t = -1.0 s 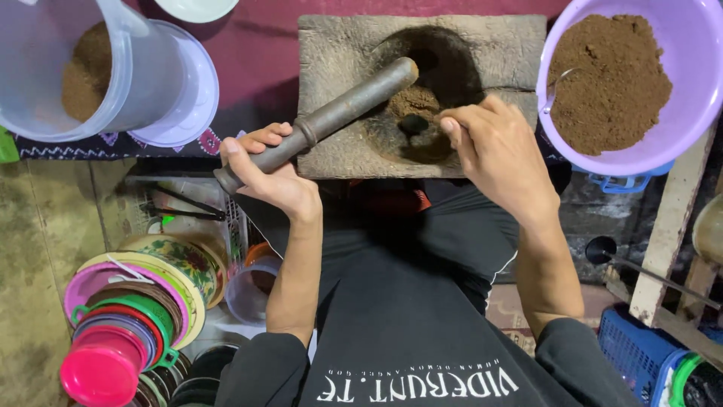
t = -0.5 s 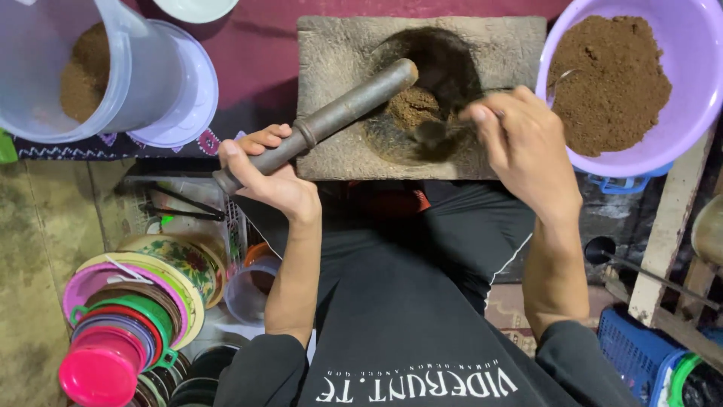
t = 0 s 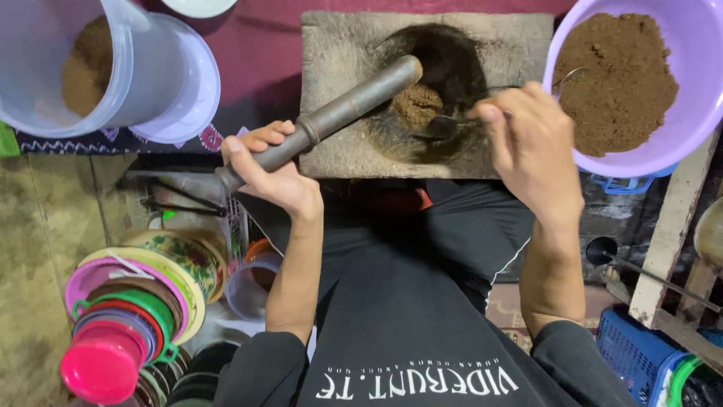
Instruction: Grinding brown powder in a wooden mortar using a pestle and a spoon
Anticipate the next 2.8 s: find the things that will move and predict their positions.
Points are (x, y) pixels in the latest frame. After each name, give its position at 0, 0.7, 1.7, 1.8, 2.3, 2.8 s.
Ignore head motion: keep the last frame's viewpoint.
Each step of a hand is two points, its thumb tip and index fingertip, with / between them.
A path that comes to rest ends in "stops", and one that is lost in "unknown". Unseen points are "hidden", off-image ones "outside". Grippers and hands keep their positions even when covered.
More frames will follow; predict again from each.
dark cylindrical pestle: (321, 122) (322, 126) (340, 138) (344, 138) (410, 132) (425, 141)
metal spoon: (472, 121) (444, 130) (491, 98) (500, 91) (529, 79) (495, 96)
left hand: (232, 142)/(260, 149) (227, 142)/(263, 154) (266, 135)/(292, 163) (289, 136)/(303, 168) (434, 115)/(414, 155) (427, 126)/(416, 168)
right hand: (481, 108)/(474, 117) (448, 109)/(447, 130) (577, 96)/(522, 99) (588, 100)/(534, 98) (623, 113)/(572, 105) (524, 104)/(500, 96)

